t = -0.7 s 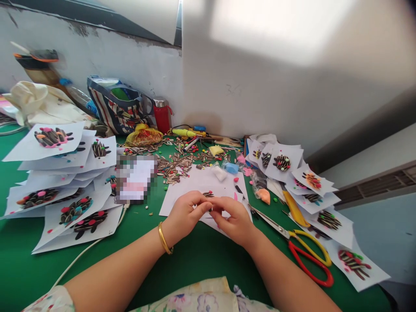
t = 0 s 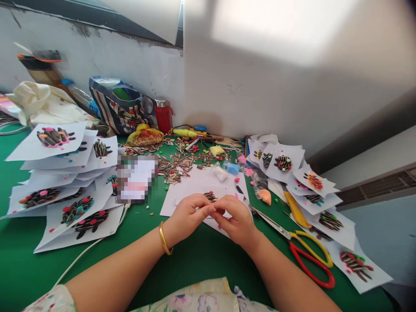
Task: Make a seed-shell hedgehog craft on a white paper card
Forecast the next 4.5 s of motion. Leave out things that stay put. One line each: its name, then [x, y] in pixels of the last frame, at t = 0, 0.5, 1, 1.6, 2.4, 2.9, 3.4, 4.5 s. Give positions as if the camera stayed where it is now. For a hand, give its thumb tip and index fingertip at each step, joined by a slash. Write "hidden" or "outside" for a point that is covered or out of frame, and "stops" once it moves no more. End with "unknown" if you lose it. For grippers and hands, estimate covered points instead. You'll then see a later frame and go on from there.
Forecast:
white card with seed-shell hedgehog: [209, 198] [209, 198] [209, 198] [209, 198] [209, 198] [209, 198] [208, 202] [217, 210]
left hand: [215, 207]/[215, 213] [216, 207]/[215, 215] [195, 185]/[195, 184] [190, 191]/[191, 186] [189, 191]/[189, 185] [189, 191]/[189, 185] [189, 191]/[189, 186] [205, 198]/[204, 200]
right hand: [213, 212]/[210, 210] [212, 212]/[211, 213] [239, 183]/[232, 179] [225, 192]/[221, 190] [233, 192]/[229, 184] [224, 196]/[223, 180] [225, 195]/[222, 180] [227, 192]/[223, 181]

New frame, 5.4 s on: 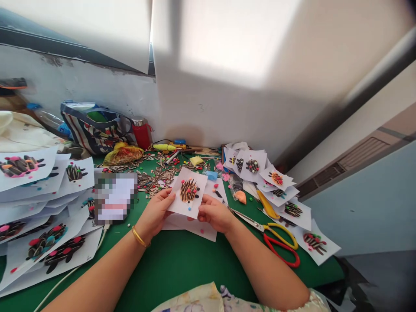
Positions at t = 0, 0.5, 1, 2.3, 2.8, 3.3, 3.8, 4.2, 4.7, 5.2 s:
white card with seed-shell hedgehog: [188, 192] [250, 165] [274, 172] [269, 175] stops
blank white paper piece: [198, 225] [198, 225] [198, 225] [197, 201] [197, 203] [190, 193] [180, 176] [198, 193] [189, 189] [188, 197]
left hand: [179, 194]/[180, 189] [175, 190]/[177, 188] [176, 190]/[179, 188] [189, 219]/[195, 223] [190, 220]/[194, 224] [168, 195]/[171, 193] [160, 190]/[159, 187] [174, 204]/[175, 203] [177, 195]/[179, 185] [179, 197]/[167, 181]
right hand: [197, 210]/[191, 200] [246, 180]/[248, 174] [266, 174]/[269, 172] [211, 208]/[198, 209] [206, 196]/[204, 197] [213, 188]/[212, 191] [246, 176]/[237, 175] [208, 203]/[205, 185] [202, 204]/[201, 200] [203, 198]/[206, 181]

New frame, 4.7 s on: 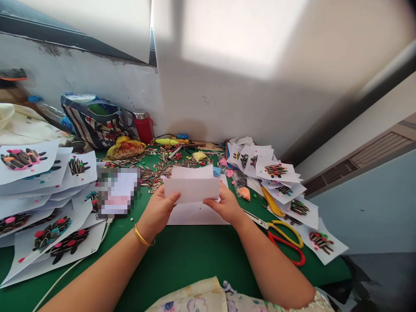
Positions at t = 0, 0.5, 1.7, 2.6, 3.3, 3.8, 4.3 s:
blank white paper piece: [192, 185] [192, 193] [196, 215] [193, 199] [196, 196] [194, 202] [194, 194]
left hand: [179, 191]/[181, 180] [181, 192]/[169, 176] [190, 202]/[188, 202] [191, 199]/[190, 190] [185, 194]/[188, 190] [177, 188]/[175, 191] [187, 194]/[188, 199]
right hand: [205, 200]/[203, 196] [206, 194]/[209, 177] [203, 205]/[203, 207] [205, 194]/[205, 196] [207, 191]/[207, 194] [204, 197]/[205, 198] [207, 193]/[205, 194]

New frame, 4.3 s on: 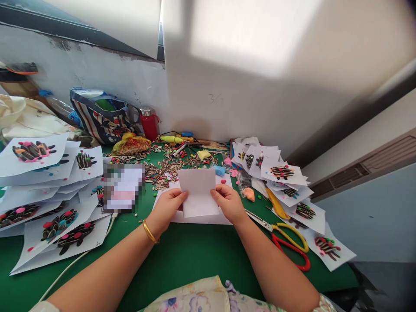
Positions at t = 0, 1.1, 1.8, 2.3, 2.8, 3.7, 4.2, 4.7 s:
blank white paper piece: [198, 192] [203, 224] [206, 215] [196, 217] [197, 210] [190, 190] [194, 193] [186, 187]
scissors with red and yellow handles: [275, 231] [275, 231] [275, 231] [275, 231] [275, 231] [275, 231] [274, 238] [250, 292]
left hand: [192, 192]/[192, 197] [195, 208]/[198, 214] [185, 196]/[187, 199] [191, 200]/[191, 205] [187, 192]/[186, 194] [193, 196]/[193, 189] [193, 198]/[195, 190] [184, 190]/[186, 184]
right hand: [211, 192]/[210, 193] [206, 204]/[203, 206] [216, 199]/[213, 203] [217, 200]/[215, 203] [214, 199]/[213, 205] [252, 214]/[246, 205] [290, 246]/[277, 227] [258, 267]/[243, 244]

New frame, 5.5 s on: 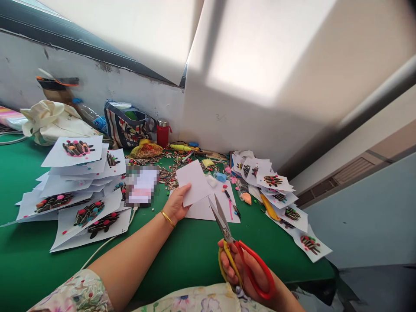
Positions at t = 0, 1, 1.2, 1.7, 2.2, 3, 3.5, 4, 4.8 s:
blank white paper piece: [194, 182] [198, 184] [197, 183] [195, 183] [195, 183] [203, 190] [208, 195] [208, 196] [212, 199]
scissors with red and yellow handles: [231, 243] [227, 234] [227, 230] [228, 228] [228, 228] [230, 223] [232, 220] [232, 219] [236, 219]
left hand: [193, 185]/[191, 182] [195, 183]/[197, 183] [195, 184]/[196, 181] [194, 184]/[194, 180] [194, 184]/[194, 181] [201, 190]/[201, 187] [206, 194]/[207, 192] [206, 194]/[207, 192] [209, 198]/[210, 197]
right hand: [242, 249]/[223, 246] [241, 240]/[221, 237] [244, 236]/[220, 235] [242, 228]/[219, 233] [246, 229]/[220, 235] [248, 226]/[222, 229] [250, 222]/[222, 224] [252, 222]/[224, 224] [250, 220]/[231, 227]

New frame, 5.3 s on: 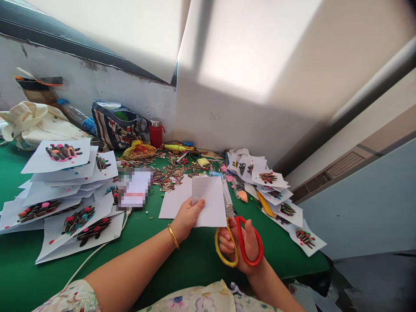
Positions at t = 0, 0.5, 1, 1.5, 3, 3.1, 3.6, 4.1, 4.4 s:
blank white paper piece: [209, 201] [210, 202] [201, 194] [203, 196] [203, 207] stops
scissors with red and yellow handles: [232, 217] [234, 216] [266, 229] stops
black pen: [227, 198] [227, 198] [227, 198] [227, 198] [227, 198] [226, 192] [229, 189] [235, 185] [228, 189]
left hand: [206, 199]/[207, 200] [207, 201]/[208, 200] [199, 193]/[199, 191] [201, 195]/[201, 194] [188, 194]/[191, 194] [188, 195]/[191, 195] [187, 197]/[191, 191] [189, 197]/[192, 197] [190, 197]/[194, 194]
right hand: [247, 218]/[229, 225] [245, 218]/[229, 222] [266, 235]/[266, 226] [224, 202]/[220, 198] [228, 194]/[226, 190] [231, 197]/[227, 192] [231, 196]/[227, 187] [228, 184]/[228, 179] [217, 190]/[210, 194]

